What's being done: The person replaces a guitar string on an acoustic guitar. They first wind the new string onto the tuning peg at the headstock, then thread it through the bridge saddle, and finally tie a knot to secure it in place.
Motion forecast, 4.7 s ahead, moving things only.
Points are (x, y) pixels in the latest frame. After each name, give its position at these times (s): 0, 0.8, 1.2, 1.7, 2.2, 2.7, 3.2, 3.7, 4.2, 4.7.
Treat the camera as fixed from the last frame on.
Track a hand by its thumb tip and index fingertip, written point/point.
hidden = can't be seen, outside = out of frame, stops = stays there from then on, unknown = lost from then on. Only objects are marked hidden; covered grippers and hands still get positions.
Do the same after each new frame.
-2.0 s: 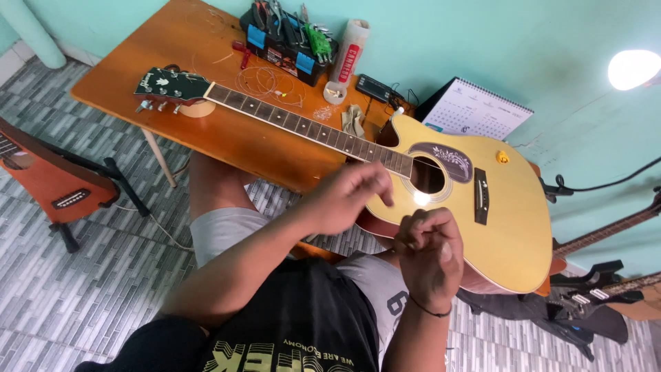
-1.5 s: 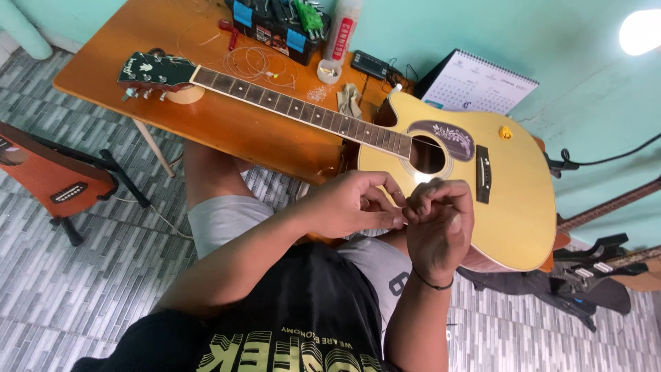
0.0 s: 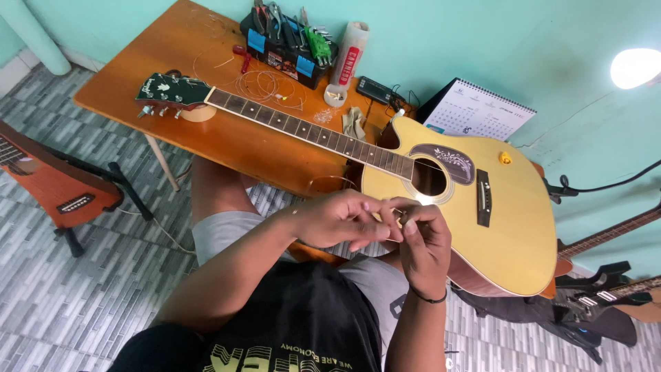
thin metal guitar string: (393, 214) (385, 209) (388, 210) (391, 202) (391, 189) (393, 191) (390, 186) (398, 174) (392, 192) (381, 193)
left hand: (386, 235)/(390, 246) (371, 198)/(372, 174) (381, 209)/(368, 182) (382, 190)/(352, 185) (375, 175)/(352, 195) (383, 176)/(385, 192) (373, 151)/(361, 190) (378, 166)/(386, 191) (376, 179)/(360, 209) (337, 163)/(328, 185)
right hand: (409, 220)/(407, 225) (402, 217)/(399, 221) (403, 216)/(401, 221) (410, 213)/(409, 220) (410, 206)/(405, 211) (382, 218)/(394, 202) (385, 213)/(424, 180) (409, 198)/(403, 174) (400, 204)/(397, 206) (429, 207)/(425, 213)

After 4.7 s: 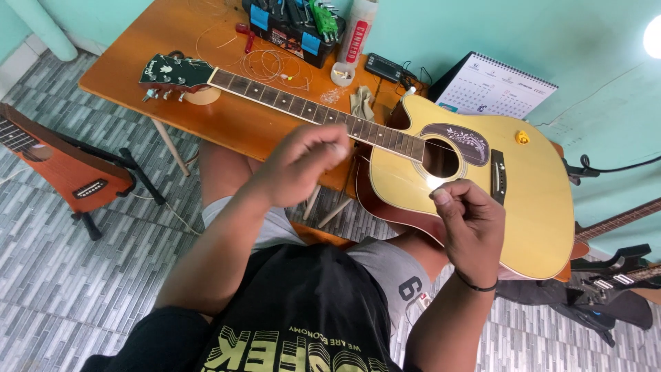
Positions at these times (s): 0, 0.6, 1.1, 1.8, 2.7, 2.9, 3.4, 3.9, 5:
thin metal guitar string: (387, 176) (404, 175) (410, 174) (408, 178) (418, 184) (416, 183) (412, 181) (406, 192) (414, 179)
left hand: (341, 145)/(332, 168) (348, 171)/(339, 169) (380, 173)/(385, 177) (375, 168)/(376, 209) (394, 186)/(356, 192) (393, 187)/(355, 190) (396, 193)/(360, 188) (397, 218)/(365, 195) (383, 204)/(385, 195)
right hand: (438, 190)/(434, 196) (453, 183)/(442, 194) (441, 188)/(434, 200) (445, 186)/(438, 197) (442, 188)/(439, 199) (438, 189)/(432, 200) (431, 187)/(426, 197) (435, 189)/(430, 199) (469, 189)/(460, 196)

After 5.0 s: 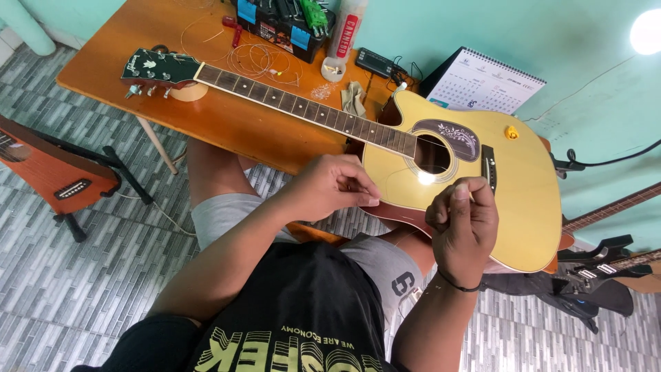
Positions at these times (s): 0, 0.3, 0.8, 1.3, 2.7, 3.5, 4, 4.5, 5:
thin metal guitar string: (408, 176) (408, 171) (407, 163) (402, 174) (398, 192) (404, 189) (409, 180) (410, 177) (401, 181)
left hand: (377, 202)/(379, 193) (379, 199)/(385, 193) (375, 174)/(380, 164) (371, 198)/(376, 193) (376, 226)/(388, 213) (399, 225)/(398, 202) (387, 227)/(392, 177) (376, 190)/(379, 179) (376, 197)/(388, 231)
right hand: (462, 185)/(454, 193) (443, 184)/(436, 192) (444, 186)/(438, 192) (434, 187)/(427, 194) (446, 186)/(441, 193) (445, 185)/(441, 194) (458, 187)/(454, 193) (452, 185)/(447, 191) (438, 189)/(430, 195)

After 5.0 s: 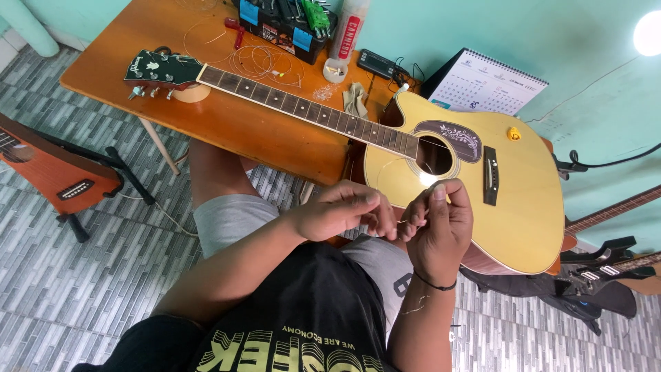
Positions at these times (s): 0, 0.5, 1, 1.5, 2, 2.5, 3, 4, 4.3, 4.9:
thin metal guitar string: (403, 181) (403, 201) (409, 201) (410, 193) (405, 187) (399, 177) (405, 193) (416, 225) (391, 190) (399, 185)
left hand: (378, 197)/(390, 231) (397, 221)/(381, 211) (385, 200)/(388, 193) (388, 189)/(397, 170) (385, 183)/(383, 200) (363, 143)/(363, 163) (384, 174)/(387, 186) (389, 208)/(383, 217) (359, 156)/(358, 171) (368, 157)/(377, 173)
right hand: (440, 189)/(432, 195) (447, 191)/(441, 196) (459, 189)/(452, 197) (439, 191)/(435, 196) (430, 193)/(427, 202) (428, 224)/(430, 233) (430, 209)/(439, 214) (454, 254)/(475, 231) (427, 207)/(436, 198) (405, 211)/(421, 214)

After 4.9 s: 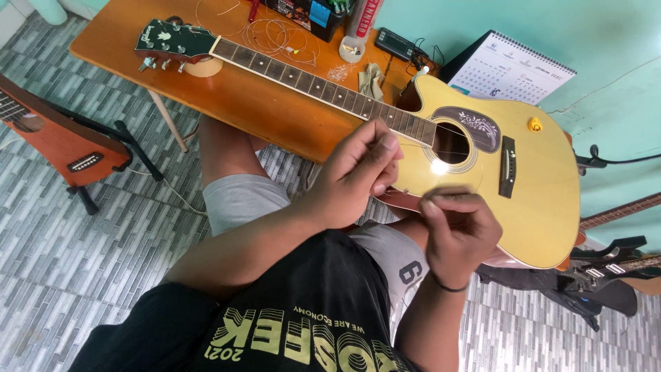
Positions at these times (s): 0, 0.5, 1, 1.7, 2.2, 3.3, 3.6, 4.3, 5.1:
thin metal guitar string: (418, 170) (430, 180) (417, 175) (416, 169) (420, 173) (425, 181) (414, 193) (418, 201) (417, 179)
left hand: (390, 139)/(397, 156) (407, 165)/(408, 183) (382, 134)/(386, 151) (382, 144)/(392, 160) (393, 152)/(398, 170) (396, 161)/(389, 174) (392, 149)/(379, 167) (407, 168)/(408, 182) (398, 147)/(405, 162)
right hand: (422, 198)/(437, 202) (437, 207)/(458, 212) (427, 209)/(436, 188) (431, 185)/(442, 195) (424, 197)/(441, 201) (452, 199)/(458, 196) (420, 269)/(427, 258) (424, 193)/(433, 200) (397, 231)/(434, 195)

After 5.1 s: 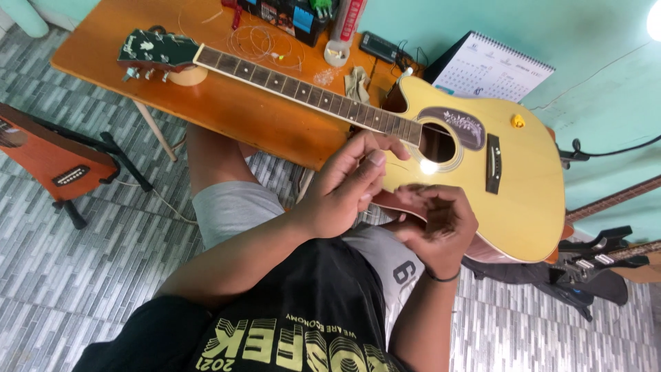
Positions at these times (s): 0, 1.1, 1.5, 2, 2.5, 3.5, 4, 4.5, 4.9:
thin metal guitar string: (403, 181) (401, 183) (401, 181) (403, 172) (406, 181) (402, 188) (399, 193) (411, 198) (404, 202)
left hand: (381, 151)/(390, 164) (376, 155)/(380, 169) (373, 154)/(379, 166) (371, 142)/(376, 154) (360, 133)/(358, 151) (380, 152)/(385, 167) (372, 142)/(377, 154) (393, 191)/(398, 186) (392, 171)/(393, 197)
right hand: (386, 233)/(422, 196) (406, 191)/(417, 197) (398, 206)/(436, 193) (421, 195)/(429, 193) (427, 213)/(430, 221) (394, 230)/(422, 226) (404, 203)/(417, 198) (431, 189)/(440, 188) (410, 208)/(418, 204)

